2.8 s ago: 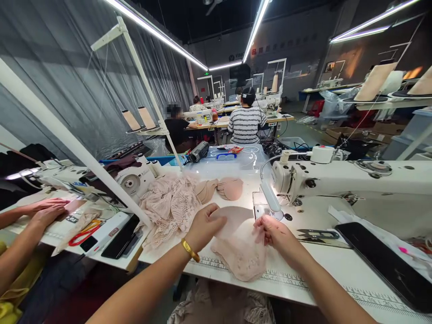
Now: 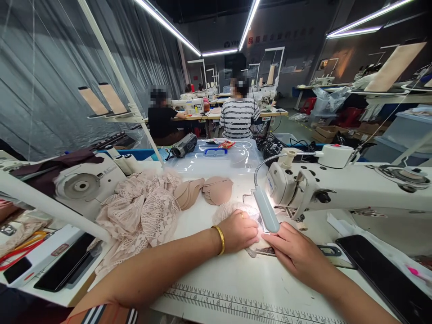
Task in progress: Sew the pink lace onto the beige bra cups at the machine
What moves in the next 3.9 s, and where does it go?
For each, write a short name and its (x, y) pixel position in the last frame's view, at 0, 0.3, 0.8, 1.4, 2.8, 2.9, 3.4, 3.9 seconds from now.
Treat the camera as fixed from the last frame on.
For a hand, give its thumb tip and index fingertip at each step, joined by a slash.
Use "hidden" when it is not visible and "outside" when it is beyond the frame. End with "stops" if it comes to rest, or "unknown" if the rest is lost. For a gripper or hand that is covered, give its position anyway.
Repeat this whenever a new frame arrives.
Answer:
pink lace piece: (228, 212) (236, 205) (237, 203) (247, 207) (238, 255) (247, 260) (249, 270) (256, 269)
beige bra cup: (250, 221) (254, 221) (255, 217) (253, 213) (238, 281) (246, 285) (251, 280) (256, 276)
left hand: (259, 240)/(249, 237) (262, 232)/(253, 228) (261, 230)/(258, 226) (252, 217)/(253, 215) (235, 268)/(240, 250) (247, 280)/(252, 254) (244, 277)/(250, 252) (243, 250)/(246, 244)
right hand: (276, 243)/(264, 241) (278, 237)/(272, 242) (278, 238)/(272, 243) (277, 237)/(270, 242) (260, 278)/(268, 237) (259, 271)/(263, 238) (275, 270)/(271, 239) (266, 280)/(273, 242)

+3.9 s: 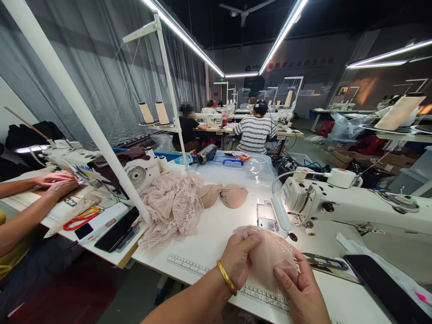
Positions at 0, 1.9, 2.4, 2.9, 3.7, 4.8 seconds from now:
pink lace piece: (270, 256) (301, 277) (294, 268) (287, 264) (284, 251) (276, 233)
beige bra cup: (270, 261) (288, 254) (285, 246) (281, 242) (279, 238) (273, 232)
dark metal scissors: (325, 264) hidden hidden hidden hidden (308, 250)
left hand: (263, 234)/(263, 235) (279, 269)/(281, 269) (270, 250)/(270, 251) (263, 243)/(264, 243) (260, 233)/(262, 233) (265, 259)/(263, 239)

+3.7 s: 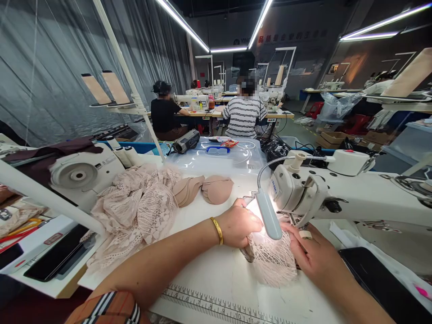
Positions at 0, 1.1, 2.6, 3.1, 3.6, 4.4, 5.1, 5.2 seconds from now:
pink lace piece: (272, 256) (262, 234) (261, 228) (265, 234) (262, 232) (256, 217) (247, 202) (247, 202)
beige bra cup: (266, 239) (260, 232) (261, 226) (262, 229) (261, 229) (257, 218) (249, 203) (249, 203)
left hand: (244, 235)/(246, 236) (249, 271)/(247, 244) (253, 236)/(252, 238) (253, 237)/(254, 239) (255, 237)/(256, 238) (259, 254)/(253, 249) (260, 238)/(254, 235) (260, 234)/(255, 232)
right hand: (295, 239)/(281, 229) (287, 241)/(284, 245) (284, 239)/(273, 231) (288, 235)/(282, 231) (289, 235)/(284, 232) (281, 256)/(273, 260) (278, 241)/(274, 246) (278, 240)/(273, 242)

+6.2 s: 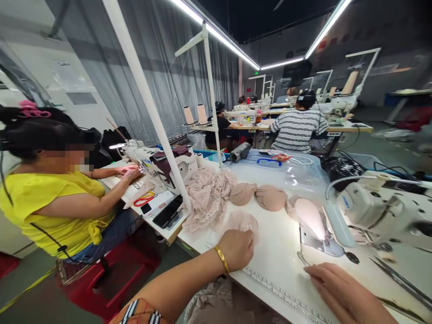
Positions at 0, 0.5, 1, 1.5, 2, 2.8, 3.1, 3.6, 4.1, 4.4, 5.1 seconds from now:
pink lace piece: (240, 225) (288, 272) (285, 276) (282, 269) (283, 275) (308, 245) (286, 223) (288, 225) (288, 223) (287, 223) (295, 220)
beige bra cup: hidden hidden (243, 193) (244, 193) (291, 241) (308, 234) (303, 244) (313, 239) (317, 238) (316, 238) (324, 238)
left hand: (255, 251)/(253, 247) (286, 255)/(281, 252) (290, 253)/(272, 242) (240, 184)/(243, 180) (276, 224)/(276, 226) (292, 234)/(282, 232) (288, 255)/(287, 252) (305, 249)/(295, 247) (305, 248)/(306, 248) (305, 249)/(307, 249) (315, 242)/(310, 243)
right hand: (308, 288)/(299, 276) (302, 267)/(291, 250) (312, 249)/(306, 257) (308, 245)/(304, 255) (317, 244)/(302, 244) (333, 251)/(313, 245) (316, 257)/(301, 254) (337, 262)/(315, 253) (337, 261)/(317, 254) (340, 262)/(317, 250) (343, 255)/(333, 257)

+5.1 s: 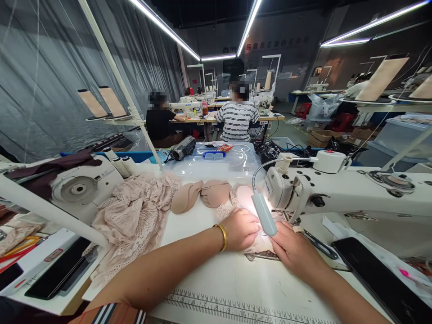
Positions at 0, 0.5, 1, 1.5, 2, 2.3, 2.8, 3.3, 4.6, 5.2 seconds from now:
pink lace piece: (238, 216) (237, 214) (231, 212) (212, 247) (228, 287) (233, 288) (238, 283) (261, 303) (267, 274) (267, 266)
beige bra cup: (258, 234) (258, 232) (251, 221) (231, 245) (238, 306) (243, 303) (248, 297) (258, 272) (264, 244) (264, 242)
left hand: (255, 234)/(251, 236) (256, 232)/(252, 234) (251, 227)/(253, 225) (196, 242)/(198, 224) (222, 267)/(225, 257) (225, 268)/(234, 262) (238, 277)/(240, 260) (250, 280)/(247, 281) (250, 250)/(248, 251) (242, 239)/(242, 244)
right hand: (275, 238)/(269, 243) (277, 237)/(274, 244) (273, 238)/(274, 248) (246, 248)/(251, 226) (259, 317)/(266, 263) (263, 302)/(272, 255) (269, 300)/(275, 255) (274, 254)/(264, 258) (282, 240)/(268, 236) (279, 261)/(268, 266)

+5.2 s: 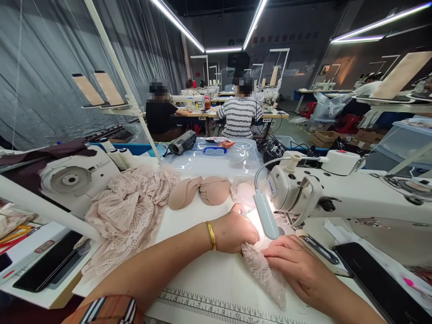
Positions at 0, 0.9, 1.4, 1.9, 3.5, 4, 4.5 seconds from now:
pink lace piece: (265, 268) (270, 250) (268, 237) (260, 235) stops
beige bra cup: (263, 243) (264, 237) (262, 231) (258, 233) (262, 232) stops
left hand: (240, 239)/(240, 244) (250, 230)/(251, 238) (255, 235)/(255, 239) unknown
right hand: (278, 264)/(267, 269) (290, 245)/(276, 241) (288, 236)/(277, 230) (273, 252)/(262, 236) (286, 239)/(267, 224) (290, 233)/(279, 228) (287, 237)/(276, 231)

